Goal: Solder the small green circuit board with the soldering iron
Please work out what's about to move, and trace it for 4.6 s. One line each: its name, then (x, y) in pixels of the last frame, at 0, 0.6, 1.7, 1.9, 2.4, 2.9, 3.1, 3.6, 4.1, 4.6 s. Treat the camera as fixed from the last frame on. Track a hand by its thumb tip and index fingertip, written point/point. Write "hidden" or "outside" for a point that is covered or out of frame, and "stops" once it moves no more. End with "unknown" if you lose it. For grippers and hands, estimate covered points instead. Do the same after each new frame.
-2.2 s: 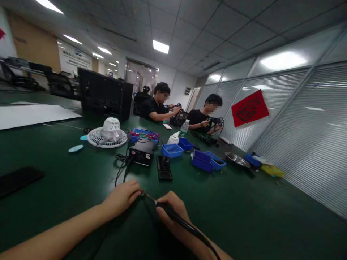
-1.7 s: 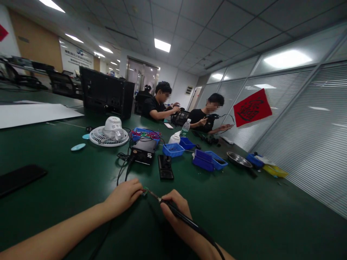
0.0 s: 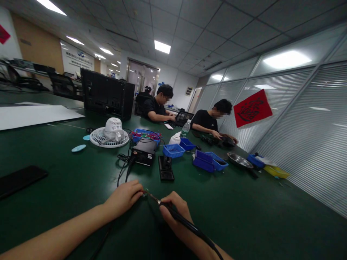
black soldering iron: (171, 210) (172, 211) (172, 209) (174, 207) (175, 204) (175, 204) (175, 204) (176, 206) (176, 208) (175, 209)
right hand: (163, 206)/(161, 208) (163, 207)/(161, 207) (164, 206)/(161, 208) (164, 203)/(162, 206) (164, 200)/(164, 201) (164, 199)/(164, 201) (164, 200)/(164, 201) (164, 200)/(164, 203) (165, 202)/(164, 207) (165, 202)/(164, 207)

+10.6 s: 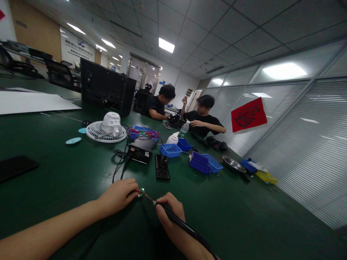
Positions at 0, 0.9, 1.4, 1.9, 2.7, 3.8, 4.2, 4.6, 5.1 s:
black soldering iron: (168, 212) (167, 211) (174, 199) (167, 215) (165, 214) (165, 216) (167, 214) stops
right hand: (159, 207)/(157, 209) (159, 205)/(157, 206) (165, 195)/(166, 192) (161, 209)/(158, 213) (158, 209)/(156, 211) stops

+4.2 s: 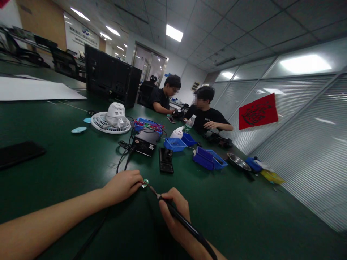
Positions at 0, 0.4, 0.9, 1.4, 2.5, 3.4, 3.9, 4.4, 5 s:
black soldering iron: (171, 207) (170, 206) (169, 205) (169, 206) (171, 202) (174, 201) stops
right hand: (163, 201)/(161, 203) (162, 201)/(160, 203) (162, 201)/(161, 202) (162, 201)/(160, 202) (162, 197)/(160, 196) (164, 195)/(165, 196) stops

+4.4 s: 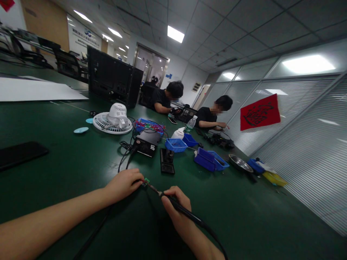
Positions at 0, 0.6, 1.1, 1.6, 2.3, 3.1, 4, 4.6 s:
black soldering iron: (174, 202) (175, 202) (174, 202) (173, 202) (173, 200) (173, 199) (173, 183) (175, 191)
right hand: (164, 197)/(164, 198) (165, 197)/(165, 198) (164, 198)/(163, 198) (164, 198)/(164, 199) (163, 197)/(162, 195) (162, 196)/(162, 195) (165, 175)/(161, 182) (169, 184)/(165, 190)

